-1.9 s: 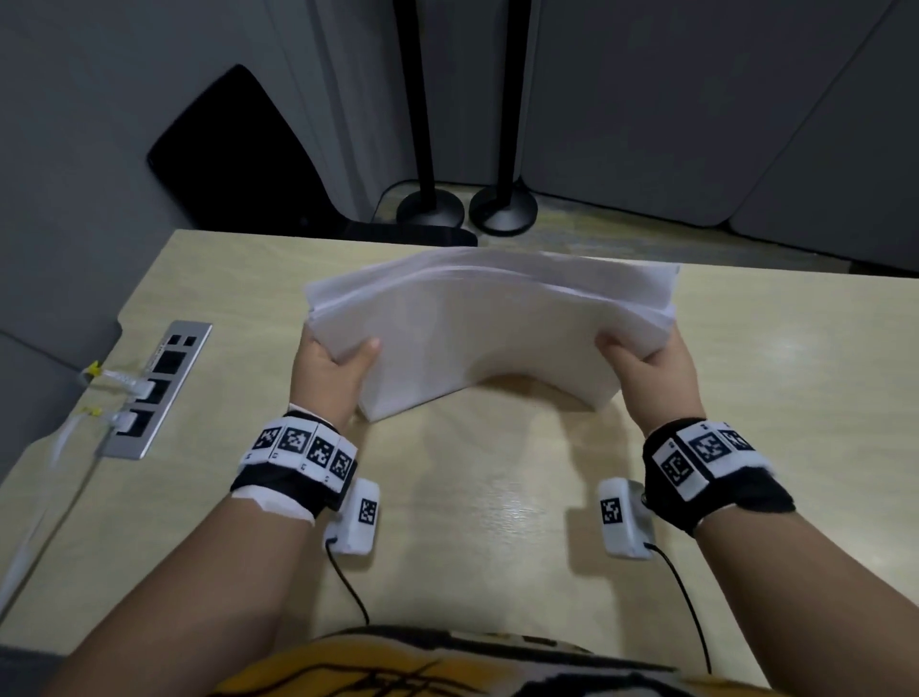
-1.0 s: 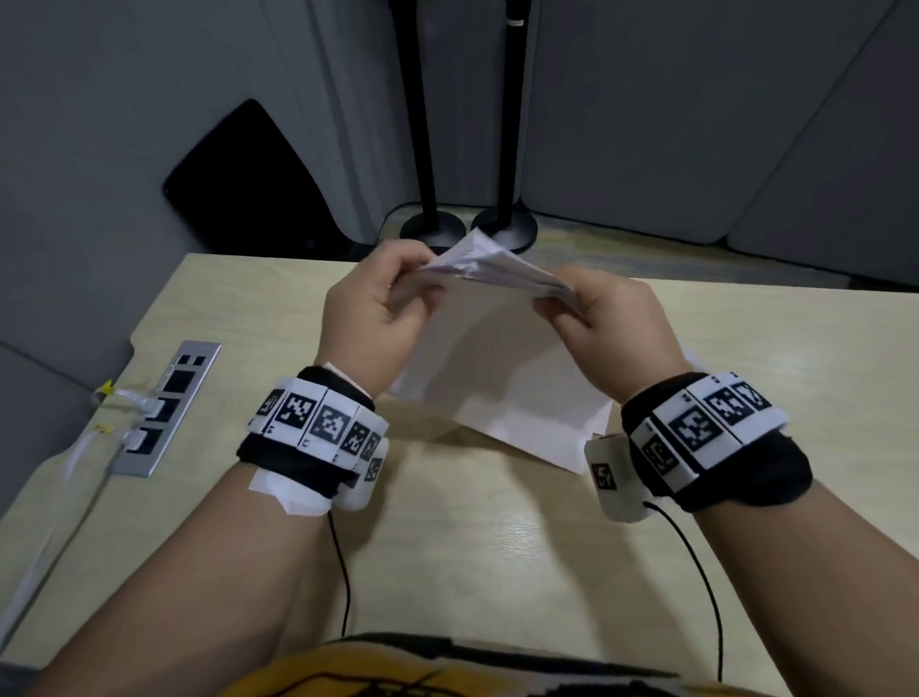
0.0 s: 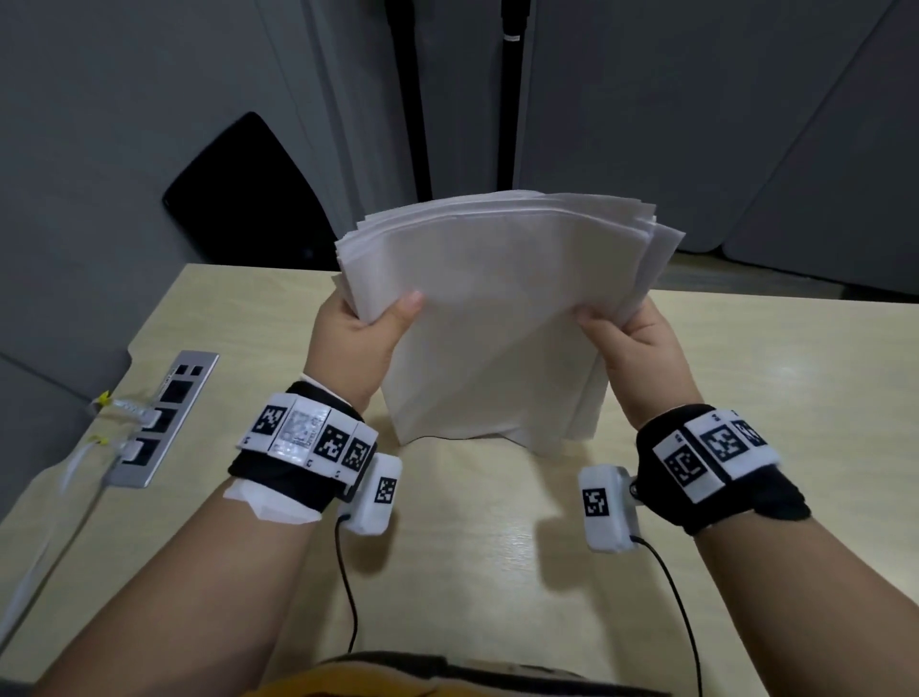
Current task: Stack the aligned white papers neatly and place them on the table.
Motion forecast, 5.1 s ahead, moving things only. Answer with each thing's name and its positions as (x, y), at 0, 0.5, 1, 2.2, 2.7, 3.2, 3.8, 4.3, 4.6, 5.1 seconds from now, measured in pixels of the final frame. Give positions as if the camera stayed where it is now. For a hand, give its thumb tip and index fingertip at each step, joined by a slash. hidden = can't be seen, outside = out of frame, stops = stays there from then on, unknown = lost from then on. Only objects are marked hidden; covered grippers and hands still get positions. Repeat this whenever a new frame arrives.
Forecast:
stack of white papers: (500, 319) (484, 321) (468, 325) (485, 329) (478, 328) (475, 340) (470, 329) (484, 333) (493, 359) (486, 354)
left hand: (424, 297)/(410, 281) (426, 327)/(413, 273) (412, 333)/(413, 277) (440, 341)/(422, 327) (431, 341)/(422, 324) (445, 356)/(442, 311) (404, 374)/(399, 362) (349, 338)/(341, 323) (361, 342)/(347, 323) (368, 341)/(348, 321)
right hand: (579, 315)/(577, 290) (576, 296)/(627, 254) (562, 292)/(632, 250) (554, 335)/(560, 292) (551, 287)/(618, 230) (438, 334)/(443, 205) (562, 251)/(543, 232) (615, 314)/(605, 298) (624, 349)/(629, 321) (610, 346)/(631, 319)

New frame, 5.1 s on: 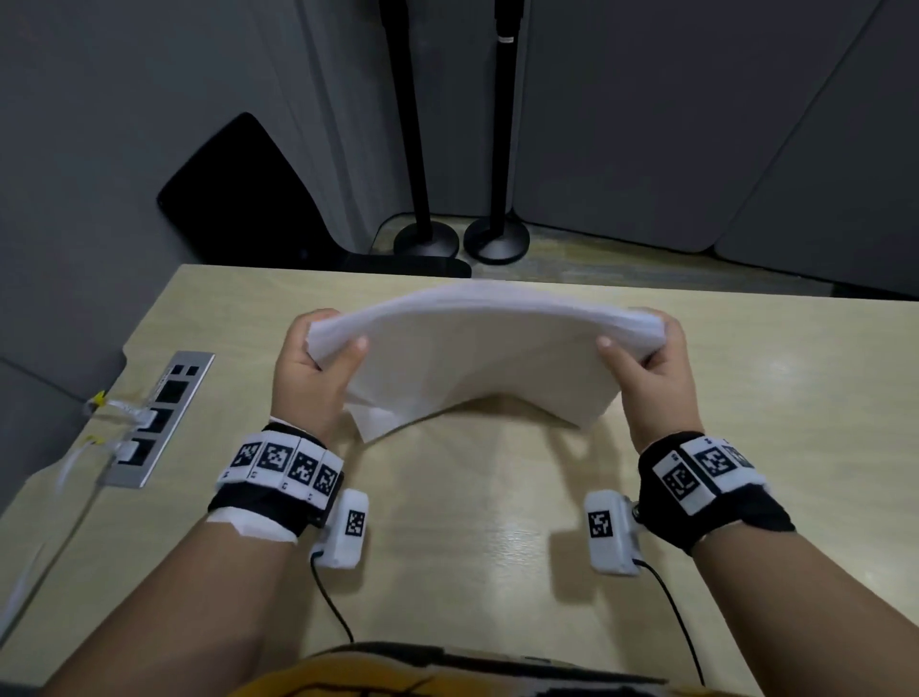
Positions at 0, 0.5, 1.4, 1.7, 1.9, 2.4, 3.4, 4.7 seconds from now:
stack of white papers: (482, 351) (479, 358) (485, 327) (496, 311) (503, 309) (494, 323) (499, 321) (489, 329)
left hand: (366, 339)/(346, 319) (369, 347)/(350, 327) (397, 315)/(382, 287) (426, 323)/(396, 274) (423, 286)/(408, 258) (419, 268)/(399, 242) (455, 315)/(410, 264) (441, 337)/(428, 301)
right hand: (605, 342)/(625, 316) (601, 341)/(619, 321) (554, 305)/(537, 292) (571, 305)/(564, 292) (578, 308)/(574, 292) (580, 287)/(597, 246) (565, 297)/(581, 266) (550, 338)/(547, 317)

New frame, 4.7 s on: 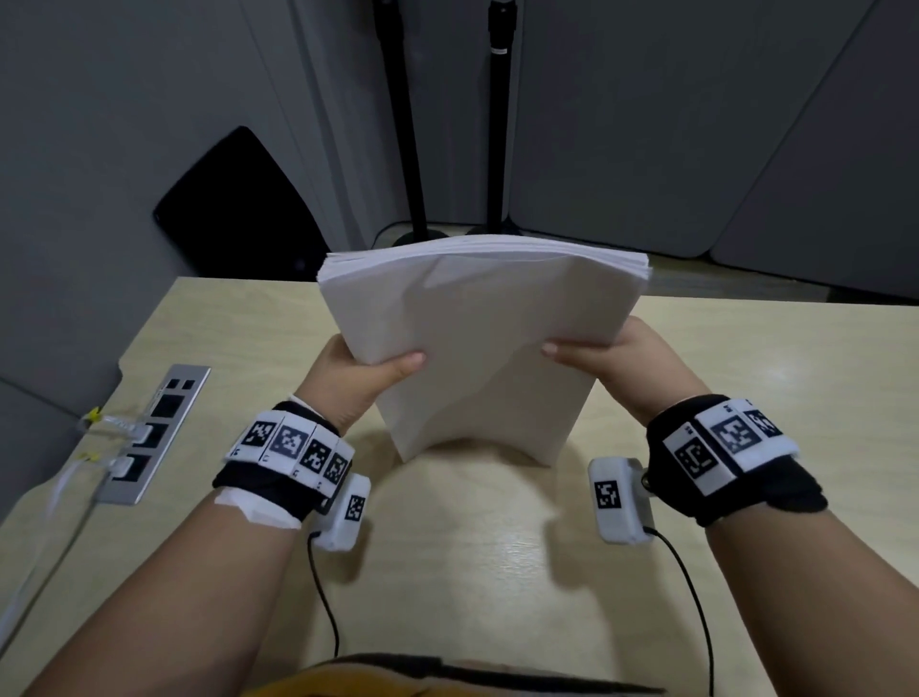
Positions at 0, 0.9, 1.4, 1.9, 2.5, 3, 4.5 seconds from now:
stack of white papers: (482, 342) (491, 348) (491, 363) (475, 465) (388, 506) (293, 489) (259, 454)
left hand: (434, 351)/(421, 315) (431, 392)/(426, 383) (425, 422)/(420, 404) (408, 495)/(389, 479) (301, 508)/(302, 484) (208, 499)/(211, 488) (196, 482)/(174, 473)
right hand: (543, 350)/(540, 329) (546, 407)/(541, 395) (539, 468)/(536, 457) (540, 540)/(551, 548) (375, 479)/(392, 416) (345, 415)/(407, 371) (304, 457)/(313, 480)

